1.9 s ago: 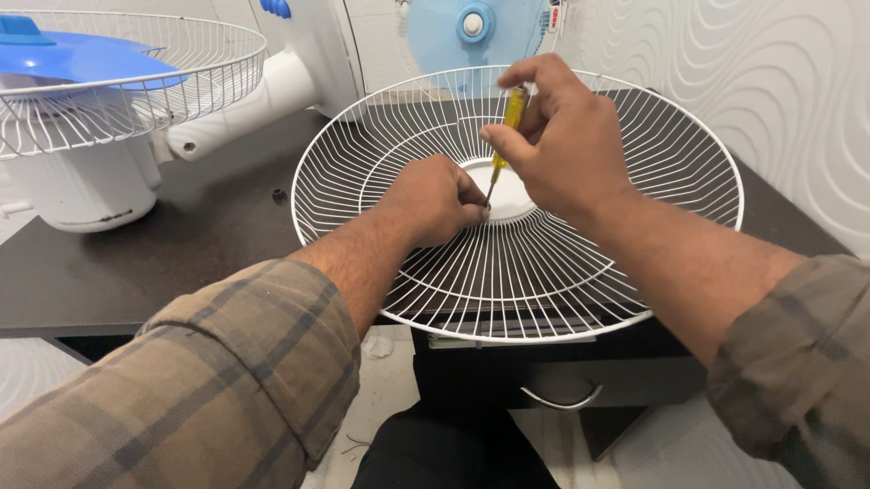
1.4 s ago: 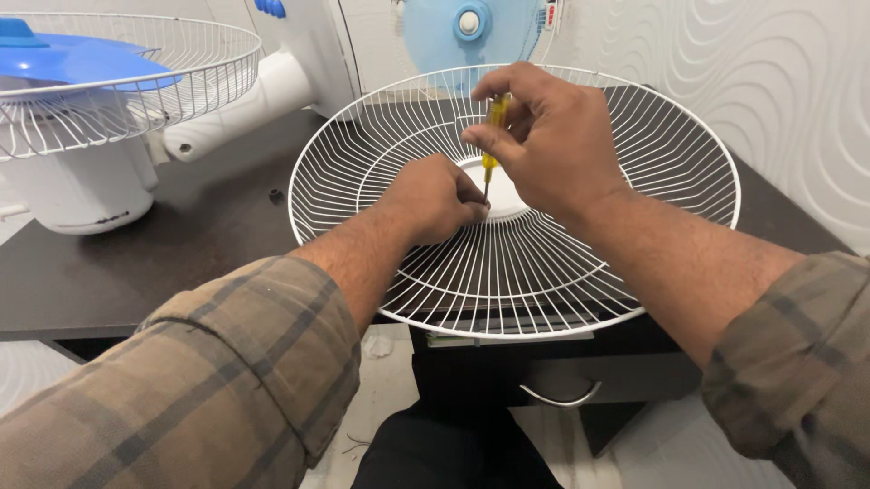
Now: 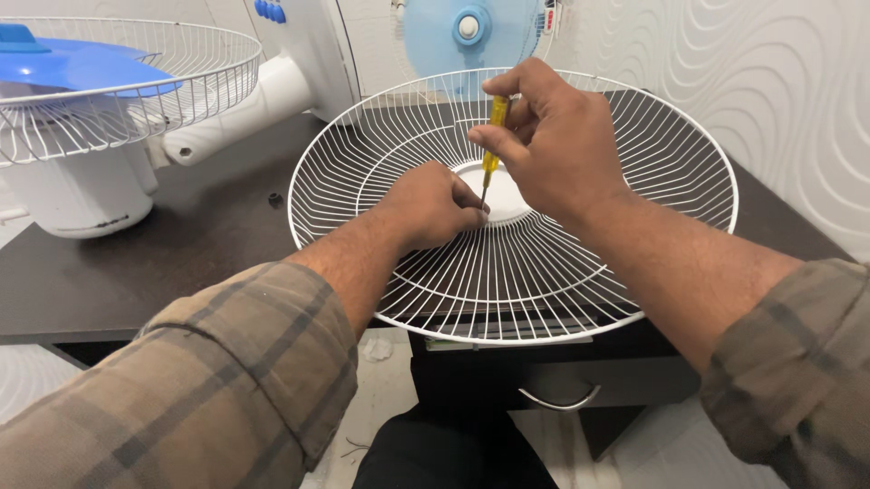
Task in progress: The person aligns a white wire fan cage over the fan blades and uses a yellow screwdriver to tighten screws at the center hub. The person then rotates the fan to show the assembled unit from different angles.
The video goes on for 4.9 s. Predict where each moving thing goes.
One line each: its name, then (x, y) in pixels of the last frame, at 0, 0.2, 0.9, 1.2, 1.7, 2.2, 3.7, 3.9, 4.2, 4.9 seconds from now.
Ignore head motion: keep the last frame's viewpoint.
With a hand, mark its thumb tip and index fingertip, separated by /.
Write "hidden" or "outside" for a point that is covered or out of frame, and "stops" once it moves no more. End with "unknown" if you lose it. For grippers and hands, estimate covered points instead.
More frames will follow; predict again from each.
yellow screwdriver: (493, 143) (483, 146) (488, 149) (491, 145) (583, 115) (600, 133) (562, 128) (559, 127) (554, 129) (542, 131)
left hand: (480, 223)/(479, 216) (481, 220)/(479, 214) (479, 221)/(482, 206) (478, 223)/(481, 215) (474, 219)/(477, 210) (500, 194)/(499, 190) (526, 203)/(522, 197) stops
right hand: (479, 124)/(491, 93) (473, 127)/(476, 89) (474, 132)/(475, 95) (488, 124)/(482, 84) (598, 81)/(614, 61) (621, 104)/(639, 93) (565, 105)/(579, 70) (562, 106)/(581, 66) (559, 105)/(581, 69) (535, 109)/(535, 65)

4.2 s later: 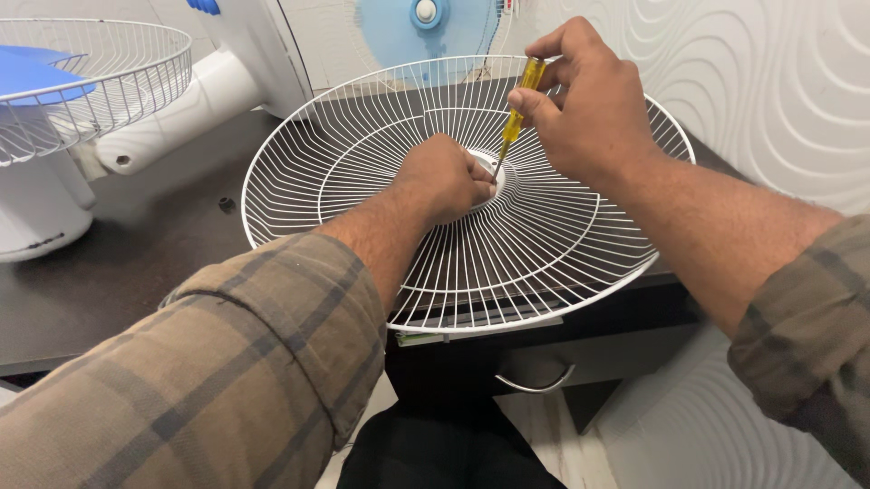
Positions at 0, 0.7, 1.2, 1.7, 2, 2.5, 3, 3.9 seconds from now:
yellow screwdriver: (515, 118) (502, 121) (500, 124) (511, 122) (502, 125) (511, 129) (723, 86) (678, 172)
white wire front fan cage: (474, 182) (474, 182) (474, 182) (474, 182) (474, 182) (474, 182) (474, 182) (454, 189)
left hand: (493, 197)/(489, 191) (492, 197)/(491, 188) (488, 197)/(490, 188) (487, 196)/(490, 187) (486, 195)/(489, 186) (477, 197)/(484, 176) (412, 172)/(408, 145) (271, 209)/(287, 215)
right hand: (519, 93)/(539, 54) (493, 98)/(490, 52) (478, 90)/(476, 55) (496, 103)/(503, 73) (493, 92)/(486, 60) (489, 107)/(530, 86) (739, 61)/(762, 83) (717, 124)/(728, 134)

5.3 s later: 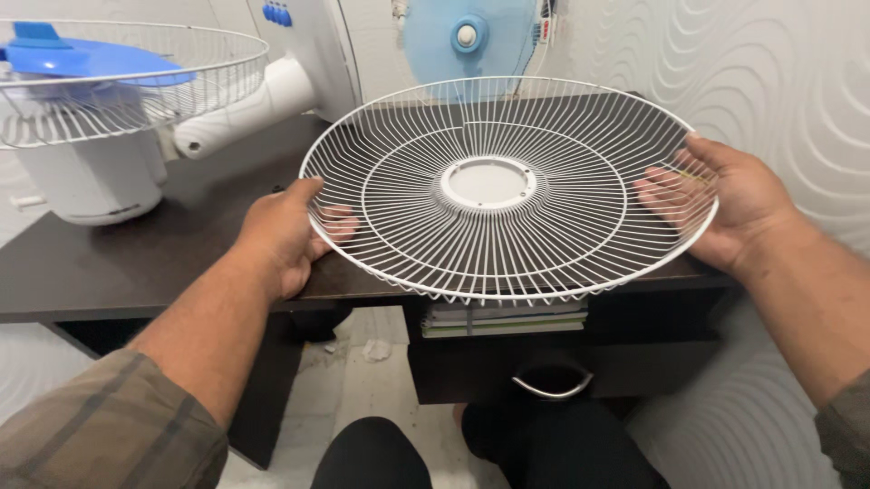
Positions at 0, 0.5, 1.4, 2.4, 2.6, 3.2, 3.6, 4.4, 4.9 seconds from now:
white wire front fan cage: (491, 183) (494, 180) (513, 112) outside outside outside outside outside outside
left hand: (315, 178)/(334, 191) (314, 177)/(334, 189) (346, 107)/(359, 119) outside/(347, 6) outside outside outside outside outside
right hand: (698, 136)/(674, 149) (704, 140)/(688, 153) (722, 79)/(701, 83) outside outside outside outside outside outside/(377, 1)

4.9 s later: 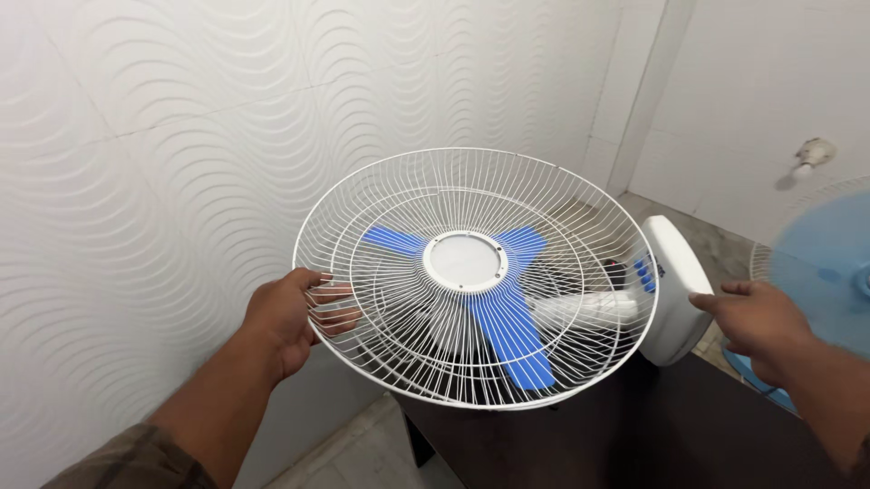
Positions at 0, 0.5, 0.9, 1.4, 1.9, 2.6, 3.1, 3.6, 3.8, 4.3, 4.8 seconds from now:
white wire front fan cage: (466, 262) (460, 273) (480, 265) (531, 271) (565, 279) (579, 240) (605, 191) (610, 143) (606, 111) (662, 207) (613, 296)
white table fan with blue blades: (517, 304) (521, 315) (540, 333) (578, 358) (598, 377) (576, 346) (576, 353) stops
left hand: (315, 273)/(332, 281) (310, 290)/(326, 294) (334, 272)/(348, 279) (390, 236)/(409, 249) (435, 225)/(448, 238) (449, 213)/(458, 220) (474, 168)/(487, 155) (486, 84)/(505, 65) (497, 46)/(517, 25) (511, 138)/(539, 122) (476, 269)/(487, 215)
right hand: (697, 301)/(723, 297) (691, 314)/(723, 321) (738, 356)/(775, 360) (840, 474)/outside outside (846, 419)/outside (836, 322)/(822, 346) (839, 322)/(800, 354) outside/(829, 349) outside (823, 416)/(782, 416)

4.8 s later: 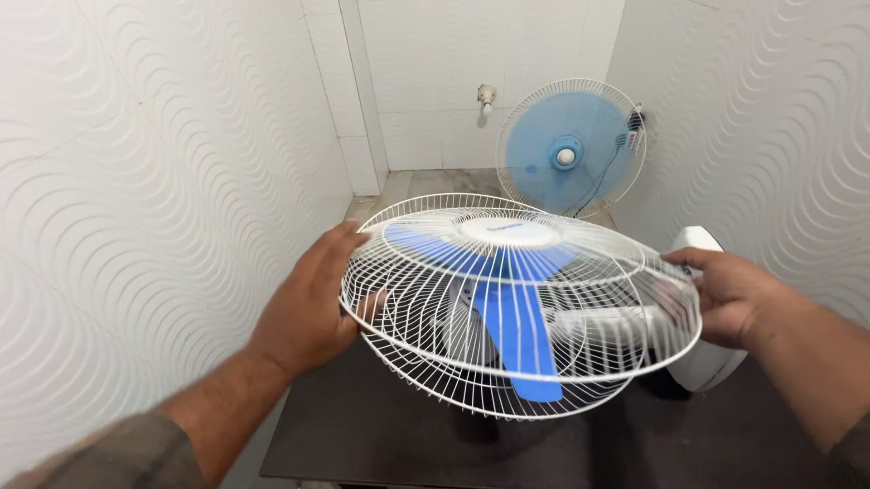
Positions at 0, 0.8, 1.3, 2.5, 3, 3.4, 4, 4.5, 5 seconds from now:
white wire front fan cage: (508, 251) (498, 268) (498, 262) (493, 259) (489, 251) (488, 260) stops
left hand: (380, 297)/(362, 234) (373, 288)/(368, 294) (377, 282)/(344, 281) (383, 285)/(353, 293) (385, 297)/(319, 300) (374, 296)/(335, 295) (365, 290)/(337, 294) (368, 295)/(334, 300) (372, 303)/(335, 306)
right hand: (665, 260)/(642, 275) (640, 308)/(644, 310) (635, 301)/(636, 299) (624, 326)/(636, 325) (612, 327)/(633, 319) (606, 332)/(635, 317) (601, 337)/(625, 313) (711, 305)/(750, 274) (699, 319)/(715, 282)

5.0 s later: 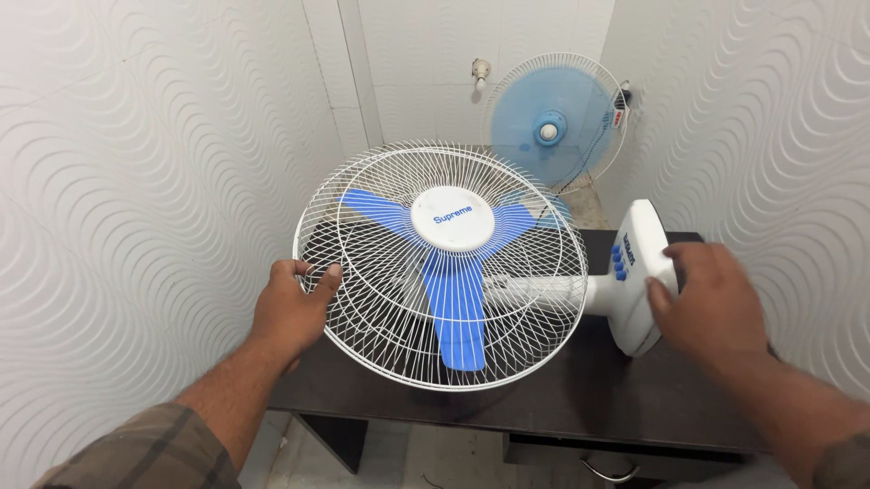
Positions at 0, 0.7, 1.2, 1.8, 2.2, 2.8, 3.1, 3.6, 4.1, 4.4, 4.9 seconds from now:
left hand: (339, 267)/(307, 271) (333, 263)/(303, 268) (332, 261)/(304, 267) (332, 254)/(305, 260) (328, 256)/(304, 260) (333, 260)/(303, 265) (329, 260)/(303, 263) (337, 271)/(308, 275) (346, 283)/(319, 288) (359, 302)/(324, 308) (355, 288)/(323, 303)
right hand: (648, 288)/(665, 254) (565, 326)/(575, 277) (563, 315)/(564, 276) (562, 311)/(568, 274) (557, 312)/(563, 276) (563, 314)/(564, 277) (561, 314)/(564, 281) (561, 316)/(566, 285) (564, 312)/(573, 282) (570, 299)/(590, 274) (567, 300)/(561, 323)

